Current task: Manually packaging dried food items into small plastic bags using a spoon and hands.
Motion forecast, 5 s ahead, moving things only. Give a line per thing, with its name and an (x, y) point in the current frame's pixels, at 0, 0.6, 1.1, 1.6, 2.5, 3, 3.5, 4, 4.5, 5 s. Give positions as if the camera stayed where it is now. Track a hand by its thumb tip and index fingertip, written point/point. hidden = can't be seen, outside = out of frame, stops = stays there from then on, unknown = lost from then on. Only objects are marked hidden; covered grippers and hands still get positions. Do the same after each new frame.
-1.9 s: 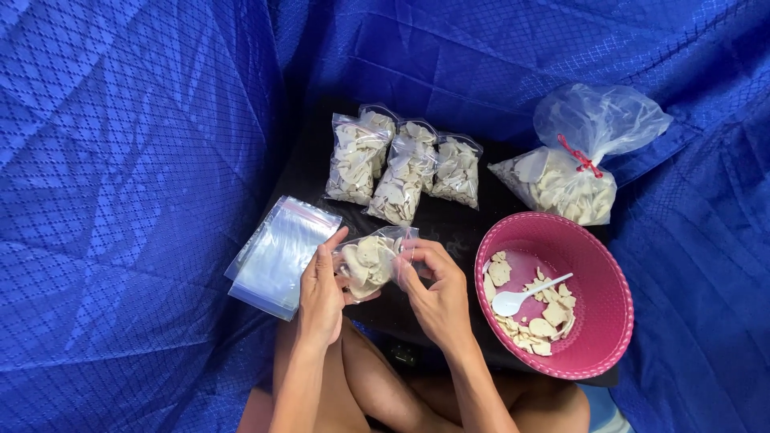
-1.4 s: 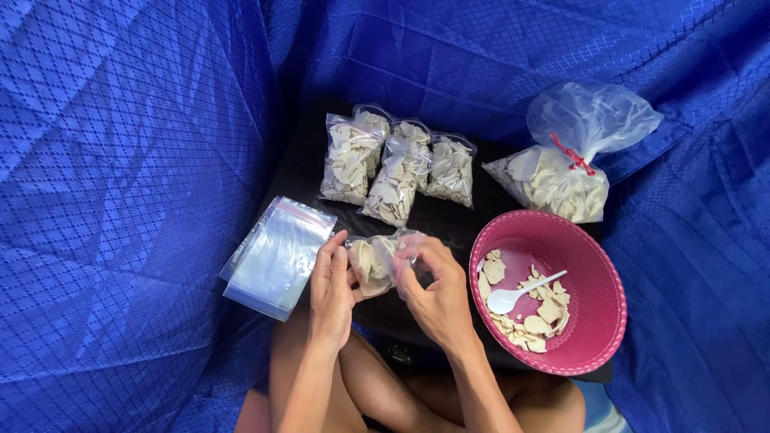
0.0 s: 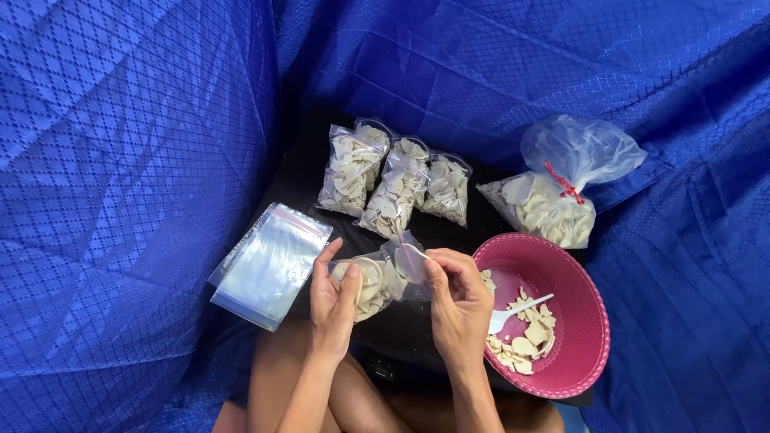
small zip bag partly filled with dried chips: (375, 280) (380, 286) (371, 295) (372, 276) (392, 266) (371, 261) (365, 278) (373, 290) stops
left hand: (356, 273)/(342, 241) (358, 267)/(338, 228) (354, 260)/(334, 221) (347, 253)/(334, 219) (376, 260)/(377, 257) (350, 262)/(335, 226) (360, 274)/(312, 222) (365, 274)/(368, 260) (382, 261)/(378, 264) (362, 289)/(363, 244)
right hand: (427, 268)/(426, 261) (424, 278)/(411, 276) (394, 297)/(395, 300) (404, 282)/(398, 268) (415, 259)/(412, 254) (397, 244)/(392, 252) (394, 270)/(384, 273) (388, 289)/(379, 291) (391, 281)/(391, 293) (391, 291)/(390, 308)

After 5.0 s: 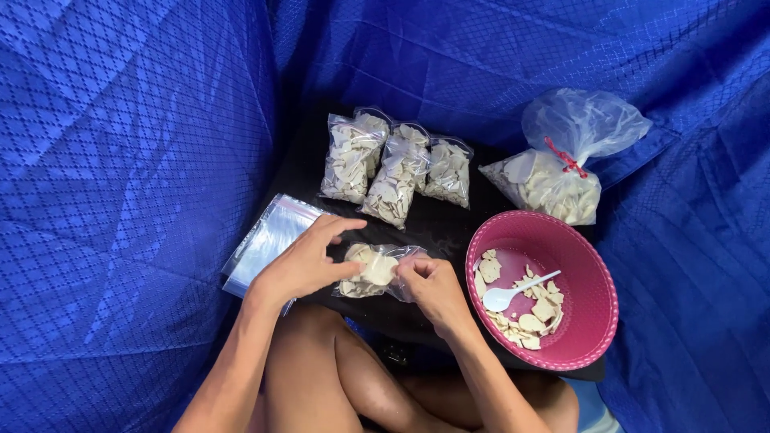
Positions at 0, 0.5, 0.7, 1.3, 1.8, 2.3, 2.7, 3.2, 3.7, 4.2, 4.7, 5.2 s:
small zip bag partly filled with dried chips: (378, 269) (377, 272) (380, 270) (364, 265) (356, 264) (348, 262) (358, 274) (375, 281) (372, 283) (375, 288) (386, 280) (389, 272)
left hand: (364, 271)/(364, 228) (354, 268)/(360, 233) (387, 298)/(382, 266) (360, 288)/(353, 285) (374, 301)/(342, 280) (394, 306)/(377, 295) (401, 305)/(392, 310) (315, 276)/(311, 260) (349, 272)/(339, 253) (367, 286)/(352, 252) (386, 250)/(391, 252) (385, 238)/(393, 243)
right hand: (393, 272)/(393, 288) (395, 276)/(393, 284) (401, 276)/(393, 277) (388, 277)/(384, 273) (373, 278)/(369, 273) (369, 274)/(358, 275) (376, 272)/(370, 275) (400, 279)/(396, 284) (418, 279)/(410, 278) (410, 283)/(399, 283) (412, 262)/(403, 267) (459, 246)/(450, 233)

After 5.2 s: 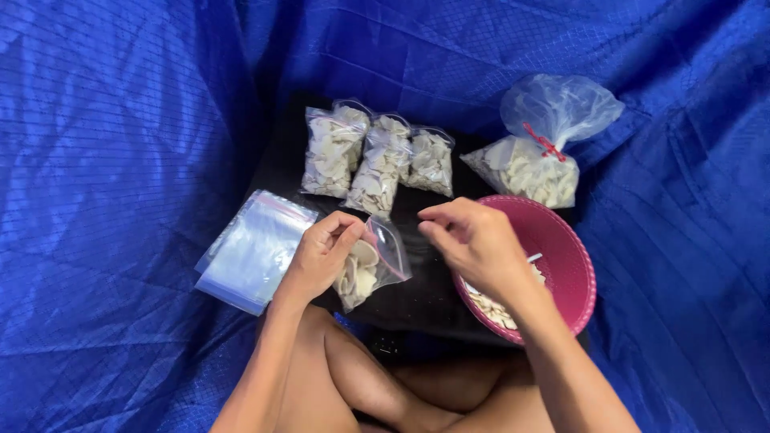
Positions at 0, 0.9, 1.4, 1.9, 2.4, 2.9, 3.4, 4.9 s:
small zip bag partly filled with dried chips: (366, 262) (418, 272) (419, 267) (411, 266) (413, 266) (423, 270) stops
white plastic spoon: (529, 260) (497, 250) (484, 283) (484, 252) (499, 241) (522, 291) (481, 272) (472, 251)
left hand: (359, 228)/(368, 233) (423, 236)/(426, 250) (423, 232)/(427, 244) (411, 235)/(412, 243) (415, 230)/(417, 241) (424, 236)/(428, 247) (412, 229)/(416, 239) (450, 305)/(435, 226)
right hand: (431, 232)/(423, 219) (516, 261)/(514, 264) (517, 286)/(503, 294) (519, 260)/(502, 254) (535, 249)/(539, 253) (544, 285)/(542, 291) (507, 280)/(491, 281) (493, 253)/(476, 262)

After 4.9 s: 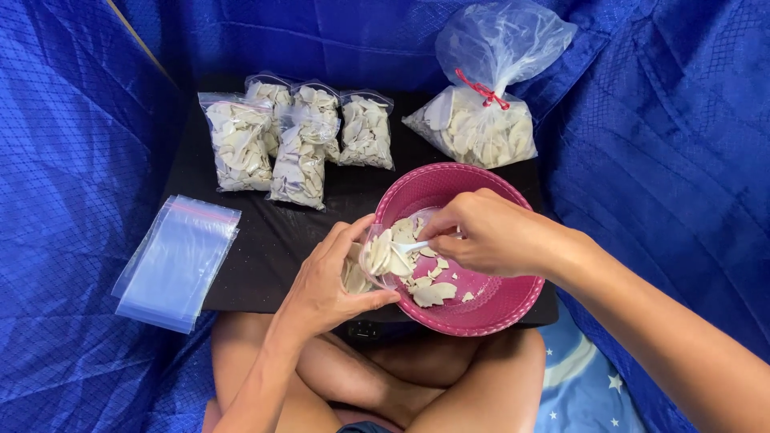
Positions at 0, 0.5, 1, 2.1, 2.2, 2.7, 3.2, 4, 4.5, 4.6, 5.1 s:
small zip bag partly filled with dried chips: (365, 265) (364, 261) (354, 260) (363, 266) (365, 266) (358, 259) (345, 267) (320, 262) (307, 287) (298, 286) (295, 278)
white plastic spoon: (404, 249) (372, 241) (427, 225) (433, 248) (446, 247) (445, 274) (441, 239) (363, 188) (282, 277) (287, 267) (289, 260)
left hand: (400, 304)/(376, 215) (396, 296)/(368, 210) (386, 286)/(357, 212) (394, 290)/(379, 204) (392, 294)/(375, 206) (384, 287)/(358, 212) (378, 303)/(355, 226) (352, 271)/(290, 206) (314, 288)/(300, 245) (319, 291)/(302, 250) (305, 286)/(293, 260)
right hand: (437, 243)/(423, 253) (401, 238)/(409, 243) (471, 223)/(473, 227) (465, 243)/(453, 248) (492, 242)/(478, 246) (479, 272)/(469, 280) (488, 242)/(470, 244) (378, 242)/(381, 227) (300, 274)/(299, 271) (299, 272)/(296, 258) (303, 275)/(299, 261)

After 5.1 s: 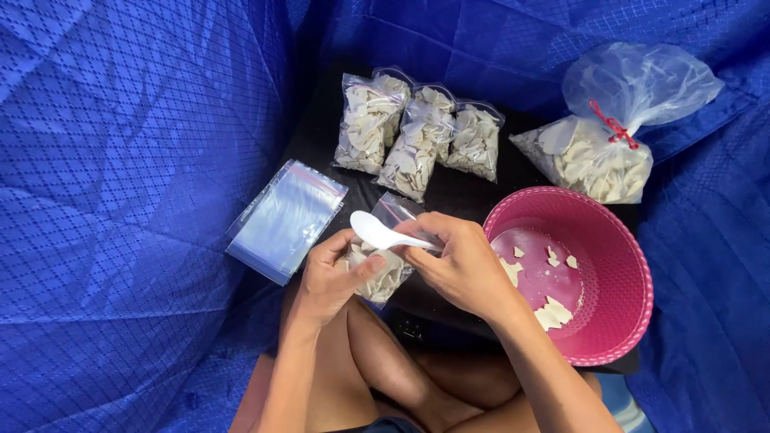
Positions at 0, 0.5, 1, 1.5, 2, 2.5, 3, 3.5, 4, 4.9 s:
small zip bag partly filled with dried chips: (385, 256) (373, 252) (391, 235) (399, 245) (395, 237) (396, 240) (391, 246) (396, 235) (402, 240) (398, 223)
white plastic spoon: (391, 237) (400, 235) (434, 218) (460, 229) (466, 213) (478, 215) (479, 222) (459, 232) (473, 226) (441, 218)
stack of empty zip bags: (286, 221) (286, 221) (286, 221) (286, 221) (286, 221) (286, 221) (286, 221) (286, 221) (286, 221) (293, 197)
left hand: (388, 267)/(378, 241) (385, 268)/(363, 224) (406, 254)/(395, 220) (402, 241)/(397, 220) (402, 230)/(395, 214) (400, 235)/(396, 217) (406, 251)/(399, 226) (354, 204)/(392, 188) (367, 194)/(397, 179) (342, 197)/(319, 152)
right hand: (401, 253)/(398, 240) (408, 217)/(397, 235) (429, 243)/(447, 206) (441, 250)/(434, 225) (447, 241)/(434, 220) (456, 244)/(444, 222) (456, 247)/(442, 226) (440, 256)/(429, 234) (447, 246)/(436, 228) (390, 237)/(410, 216)

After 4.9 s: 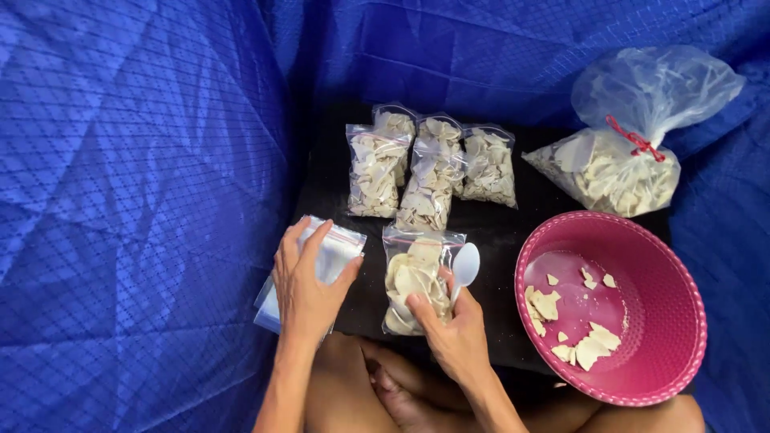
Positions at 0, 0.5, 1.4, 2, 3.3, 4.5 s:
small zip bag partly filled with dried chips: (419, 283) (413, 274) (419, 299) (424, 290) (470, 295) (470, 297)
white plastic spoon: (462, 272) (448, 263) (509, 304) (566, 255) (577, 324) (569, 320)
left hand: (358, 264)/(328, 223) (352, 261)/(304, 236) (382, 292)/(383, 265) (390, 283)/(379, 253) (454, 286)/(426, 247) (444, 284)/(421, 247)
right hand: (414, 302)/(429, 270) (409, 295)/(425, 259) (471, 306)/(470, 280) (597, 287)/(581, 250) (609, 322)/(614, 340) (624, 327)/(610, 335)

